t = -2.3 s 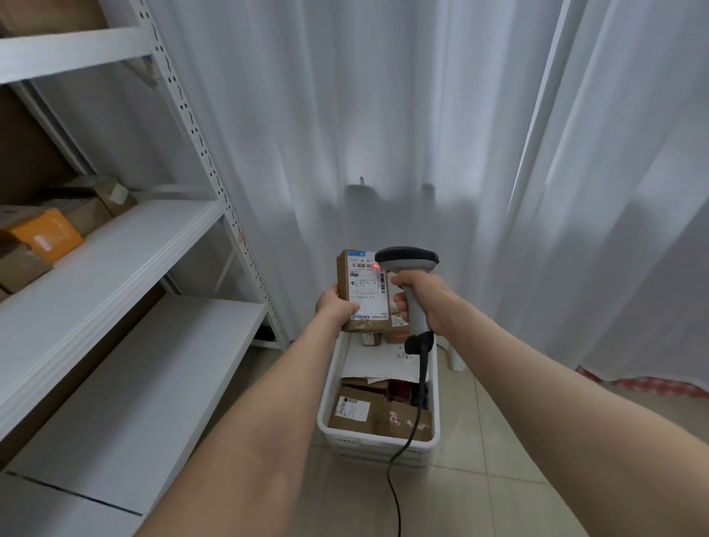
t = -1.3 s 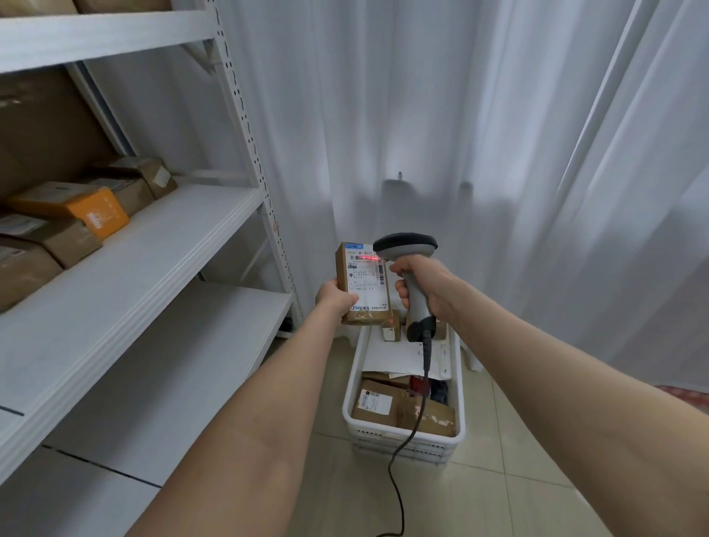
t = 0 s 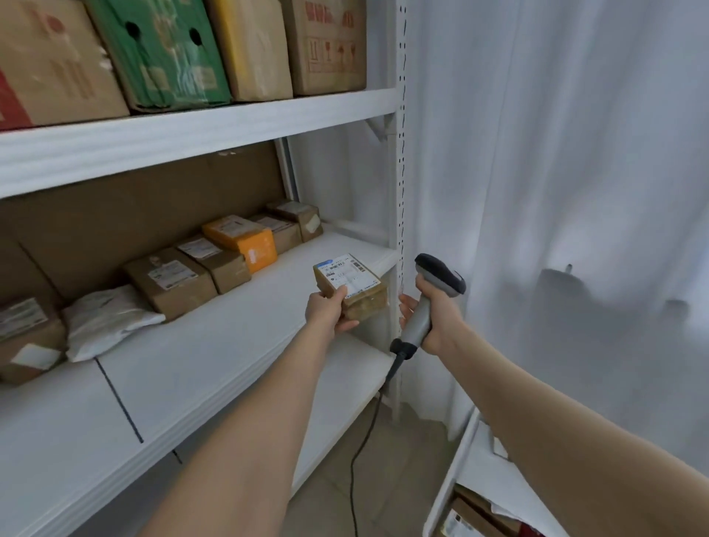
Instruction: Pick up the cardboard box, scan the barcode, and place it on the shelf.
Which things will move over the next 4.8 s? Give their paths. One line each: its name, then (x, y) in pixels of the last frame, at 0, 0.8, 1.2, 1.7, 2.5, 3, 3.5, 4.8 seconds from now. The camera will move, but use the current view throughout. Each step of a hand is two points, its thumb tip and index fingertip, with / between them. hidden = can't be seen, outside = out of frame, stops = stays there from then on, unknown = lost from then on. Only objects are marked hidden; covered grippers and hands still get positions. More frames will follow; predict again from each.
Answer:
gray corded barcode scanner: (425, 304) (383, 245) (375, 240) (376, 238) (455, 267) (590, 376) (623, 469) outside
small cardboard box with blue-cornered label: (350, 285) (333, 240) (331, 232) stops
left hand: (346, 288)/(340, 295) (336, 244)/(333, 246) (340, 239)/(326, 228) (340, 242)/(341, 234) (404, 254)/(406, 245) (528, 349)/(521, 335) (555, 441)/(548, 424) outside
right hand: (409, 278)/(407, 289) (372, 229)/(371, 240) (364, 227)/(364, 236) (366, 223)/(366, 232) (445, 249)/(443, 258) (582, 350)/(575, 360) (615, 441)/(603, 451) outside

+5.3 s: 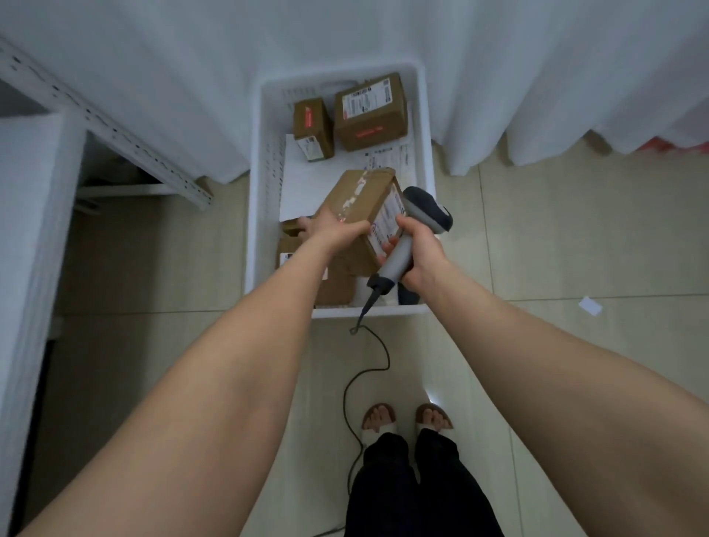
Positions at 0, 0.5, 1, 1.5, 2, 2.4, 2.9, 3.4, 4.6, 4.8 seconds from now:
gray corded barcode scanner: (408, 239) outside hidden hidden hidden hidden hidden hidden hidden hidden
taped cardboard box with torn sticker marks: (360, 219) outside hidden hidden hidden hidden hidden hidden hidden hidden
left hand: (369, 226)/(336, 207) outside unknown
right hand: (389, 221)/(386, 230) outside unknown

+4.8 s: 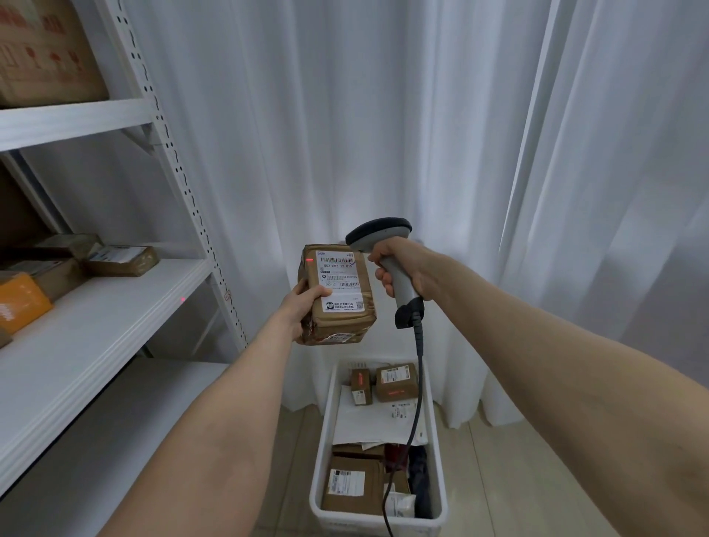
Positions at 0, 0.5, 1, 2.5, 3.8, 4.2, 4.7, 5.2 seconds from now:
gray corded barcode scanner: (393, 267) (373, 291) (272, 390) hidden outside outside outside (340, 497)
taped cardboard box with torn sticker marks: (337, 293) (319, 307) (202, 380) hidden hidden hidden hidden hidden
left hand: (330, 292)/(322, 279) (310, 302)/(301, 298) (176, 381)/(178, 390) unknown
right hand: (371, 263)/(374, 265) (346, 283)/(348, 288) (231, 383)/(239, 378) unknown

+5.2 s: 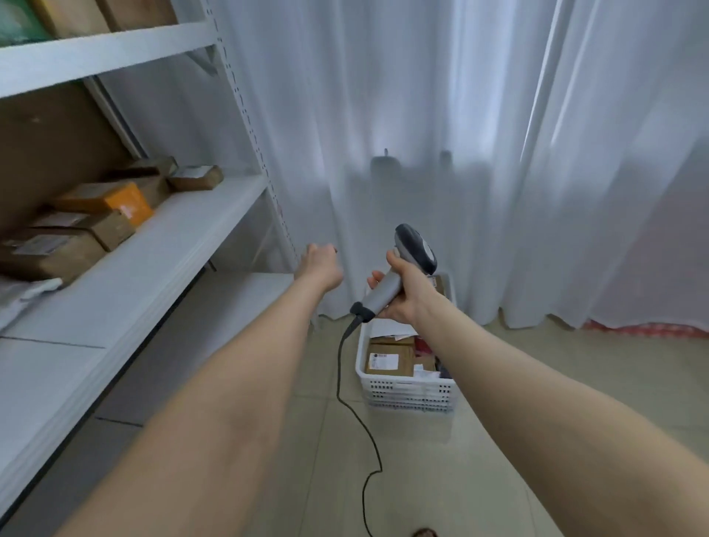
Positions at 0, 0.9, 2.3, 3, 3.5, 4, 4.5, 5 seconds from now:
gray corded barcode scanner: (397, 273) (449, 260) (419, 351) (430, 302) (436, 242) (460, 227) (435, 208) (401, 217)
wide flat cardboard box with yellow-cornered label: (390, 360) (390, 360) (395, 362) (401, 303) (398, 232) (412, 211) (384, 209) (343, 201)
left hand: (331, 266)/(331, 251) (403, 256)/(402, 251) (384, 353)/(371, 350) (385, 293)/(380, 288) (384, 225)/(377, 219) (387, 209)/(376, 192) (354, 189)/(349, 178) (331, 200)/(306, 194)
right hand: (381, 253)/(379, 267) (438, 248)/(436, 259) (412, 345)/(415, 354) (421, 295)/(422, 301) (425, 235)/(427, 242) (444, 215)/(444, 225) (418, 197)/(421, 201) (381, 207)/(383, 212)

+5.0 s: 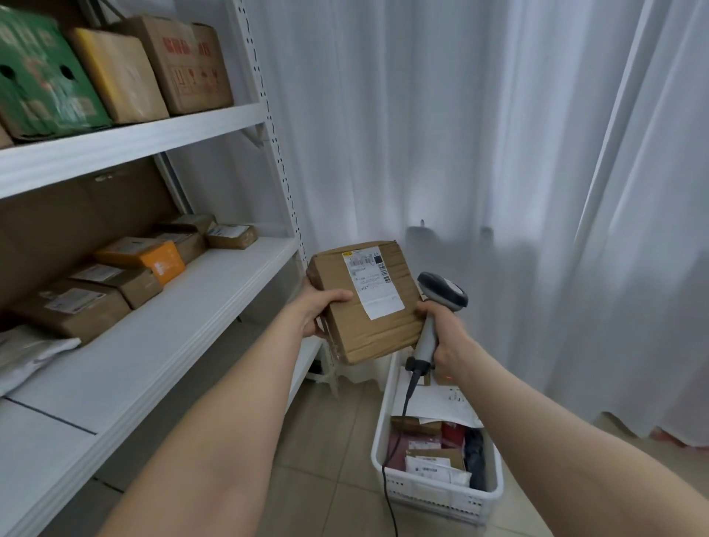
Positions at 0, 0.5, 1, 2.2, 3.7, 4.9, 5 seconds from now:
gray corded barcode scanner: (432, 320) (396, 311) (380, 307) (337, 302) (260, 237) (267, 240) (268, 240)
wide flat cardboard box with yellow-cornered label: (367, 300) (353, 319) (336, 319) (300, 319) (211, 248) (208, 247) (206, 246)
left hand: (355, 295)/(329, 281) (338, 308)/(317, 288) (319, 310)/(301, 292) (281, 308)/(266, 295) (199, 248)/(190, 262) (232, 250)/(217, 240) (228, 242)/(219, 233)
right hand: (410, 308)/(413, 309) (376, 307)/(375, 307) (360, 305)/(357, 305) (318, 301)/(315, 302) (244, 232)/(250, 236) (251, 232)/(256, 240) (253, 232)/(257, 240)

